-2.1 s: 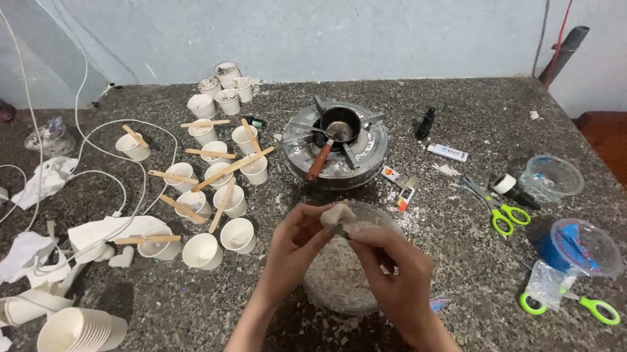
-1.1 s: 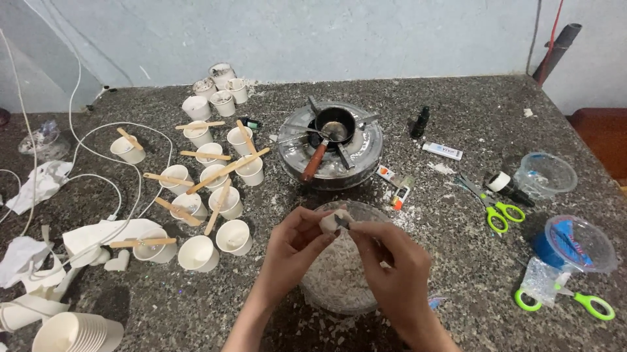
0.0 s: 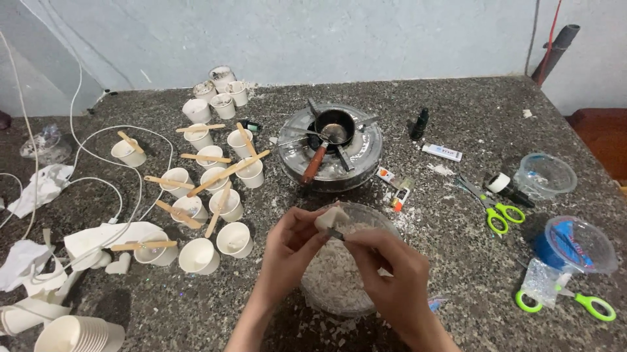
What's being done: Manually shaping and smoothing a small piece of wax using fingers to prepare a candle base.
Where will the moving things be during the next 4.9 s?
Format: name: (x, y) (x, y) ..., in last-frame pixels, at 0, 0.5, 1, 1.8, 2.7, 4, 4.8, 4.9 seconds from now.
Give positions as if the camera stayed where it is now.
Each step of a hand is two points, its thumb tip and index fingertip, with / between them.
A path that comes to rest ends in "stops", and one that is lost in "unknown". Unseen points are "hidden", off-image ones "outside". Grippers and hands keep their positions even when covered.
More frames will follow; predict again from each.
small white wax piece: (331, 219) (333, 223) (335, 223) (334, 224) (335, 220) (335, 222) (325, 236) (323, 248)
small metal blade: (336, 234) (346, 220) (342, 227) (347, 224) (338, 231) (338, 231) (339, 234) (350, 232)
left hand: (329, 234)/(326, 224) (335, 240)/(334, 226) (335, 242)/(334, 225) (335, 242)/(331, 230) (333, 237)/(331, 225) (334, 239)/(327, 227) (325, 253)/(327, 240) (322, 265)/(325, 245)
right hand: (350, 246)/(346, 241) (357, 236)/(355, 230) (353, 239)/(352, 233) (360, 236)/(359, 230) (349, 242)/(349, 235) (351, 242)/(349, 234) (355, 245)/(348, 238) (365, 245)/(355, 237)

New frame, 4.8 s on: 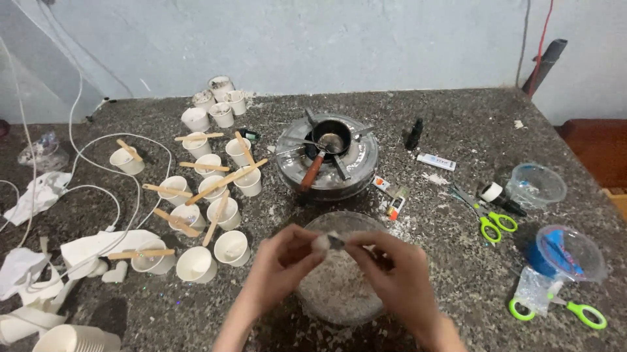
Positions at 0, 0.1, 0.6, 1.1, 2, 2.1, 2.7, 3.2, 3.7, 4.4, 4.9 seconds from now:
small white wax piece: (322, 243) (320, 255) (313, 229) (309, 221) (310, 246) stops
small metal blade: (336, 242) (347, 239) (365, 232) (349, 218) (317, 257) (324, 249) (317, 258) stops
clear bowl of wax shavings: (344, 270) (344, 270) (340, 257) stops
left hand: (322, 260)/(324, 247) (319, 272)/(322, 252) (315, 242)/(319, 223) (300, 208)/(318, 206) (298, 224)/(314, 238) (301, 225)/(317, 242) (296, 225)/(315, 238) (299, 227)/(316, 240) (297, 225)/(315, 239) (295, 225)/(311, 239) (303, 225)/(318, 243)
right hand: (351, 252)/(345, 245) (361, 252)/(351, 244) (377, 248)/(374, 240) (358, 229)/(352, 224) (327, 267)/(327, 262) (334, 262)/(330, 252) (326, 268)/(325, 262) (333, 268)/(326, 262) (328, 268)/(326, 262) (326, 269)/(326, 263) (330, 266)/(327, 258)

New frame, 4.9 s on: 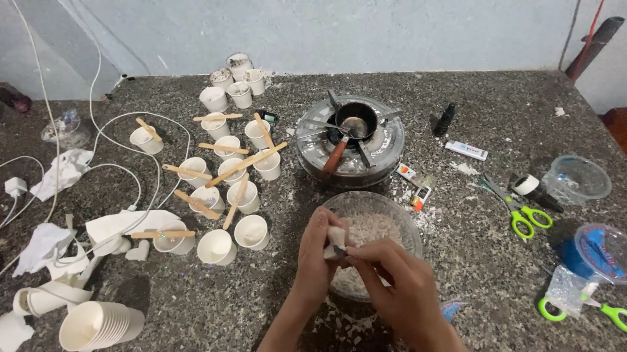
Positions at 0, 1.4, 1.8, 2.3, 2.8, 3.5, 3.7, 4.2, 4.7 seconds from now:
small white wax piece: (335, 240) (343, 259) (330, 251) (333, 249) (331, 248) (339, 239) (345, 237) (335, 233) (329, 240)
small metal blade: (340, 251) (351, 242) (336, 264) (340, 262) (333, 266) (346, 251) (350, 243) (343, 246) (339, 255)
left hand: (326, 216)/(341, 235) (350, 233)/(355, 249) (328, 223)/(337, 238) (330, 221)/(338, 241) (332, 221)/(338, 238) (339, 231)/(343, 228) (346, 230)/(344, 217) (321, 214)/(342, 227) (312, 208)/(339, 234)
right hand: (354, 260)/(351, 252) (364, 253)/(362, 249) (347, 273)/(346, 262) (354, 269)/(351, 263) (346, 271)/(343, 264) (356, 258)/(354, 255) (361, 251)/(359, 247) (351, 255)/(351, 247) (352, 262)/(346, 256)

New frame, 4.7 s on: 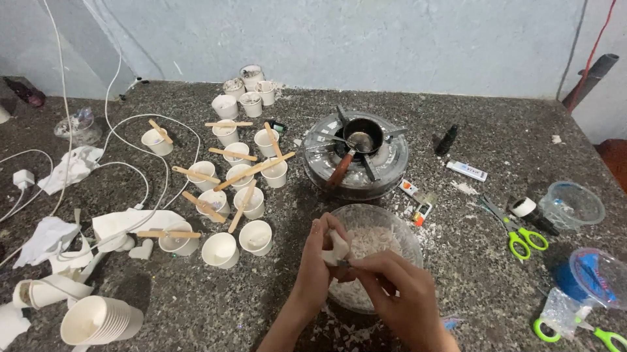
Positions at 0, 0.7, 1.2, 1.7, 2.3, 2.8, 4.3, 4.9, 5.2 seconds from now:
small metal blade: (344, 263) (340, 266) (349, 254) (338, 266) (349, 254) (330, 269) (344, 258) (343, 261) (334, 267)
left hand: (320, 216)/(344, 243) (317, 220)/(344, 244) (328, 222)/(347, 247) (310, 223)/(340, 241) (327, 223)/(348, 250) (304, 221)/(337, 243) (318, 221)/(343, 250) (310, 219)/(337, 246) (305, 221)/(337, 244)
right hand: (356, 271)/(351, 264) (351, 275)/(350, 269) (359, 265)/(358, 258) (348, 274)/(348, 271) (358, 265)/(357, 258) (341, 280)/(341, 275) (352, 269)/(352, 259) (350, 273)/(352, 265) (344, 276)/(344, 269)

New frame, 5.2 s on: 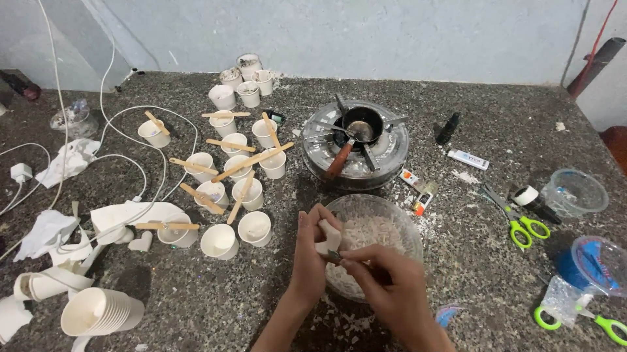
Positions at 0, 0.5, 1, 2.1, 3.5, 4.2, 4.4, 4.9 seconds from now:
small white wax piece: (328, 240) (336, 241) (335, 237) (359, 221) (372, 234) (369, 237) (377, 240) (368, 240)
small metal blade: (334, 256) (343, 246) (365, 228) (372, 234) (392, 218) (378, 228) (392, 223) (379, 232)
left hand: (303, 211)/(336, 234) (318, 211)/(343, 238) (318, 211)/(343, 231) (364, 236)/(360, 217) (372, 249)/(376, 223) (369, 250)/(374, 220) (371, 255)/(377, 230) (369, 254)/(373, 223)
right hand: (344, 266)/(344, 258) (352, 257)/(351, 249) (372, 240)/(373, 236) (380, 245)/(378, 239) (402, 231)/(403, 226) (390, 237)/(390, 232) (402, 234)/(404, 230) (388, 243)/(392, 234)

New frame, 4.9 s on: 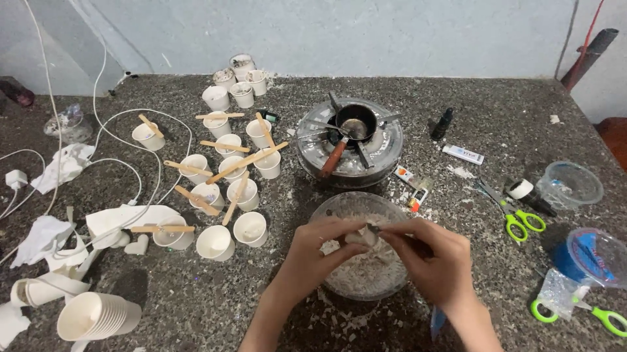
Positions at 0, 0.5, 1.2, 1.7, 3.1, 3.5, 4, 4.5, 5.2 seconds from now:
small white wax piece: (362, 237) (355, 227) (357, 229) (368, 241) (357, 229) (356, 229) (353, 229) (348, 231) (347, 236)
small metal blade: (373, 229) (363, 239) (363, 243) (385, 220) (363, 247) (365, 245) (364, 245) (360, 243) (359, 240)
left hand: (364, 251)/(367, 220) (350, 240)/(356, 212) (353, 242)/(360, 214) (366, 256)/(373, 227) (353, 242)/(357, 213) (352, 241)/(355, 210) (351, 243)/(355, 212) (349, 243)/(353, 215) (350, 248)/(354, 225)
right hand: (383, 240)/(386, 230) (374, 248)/(371, 239) (372, 253)/(370, 244) (392, 229)/(394, 224) (372, 254)/(370, 245) (375, 255)/(373, 246) (374, 253)/(372, 242) (371, 249)/(371, 243) (370, 249)/(369, 237)

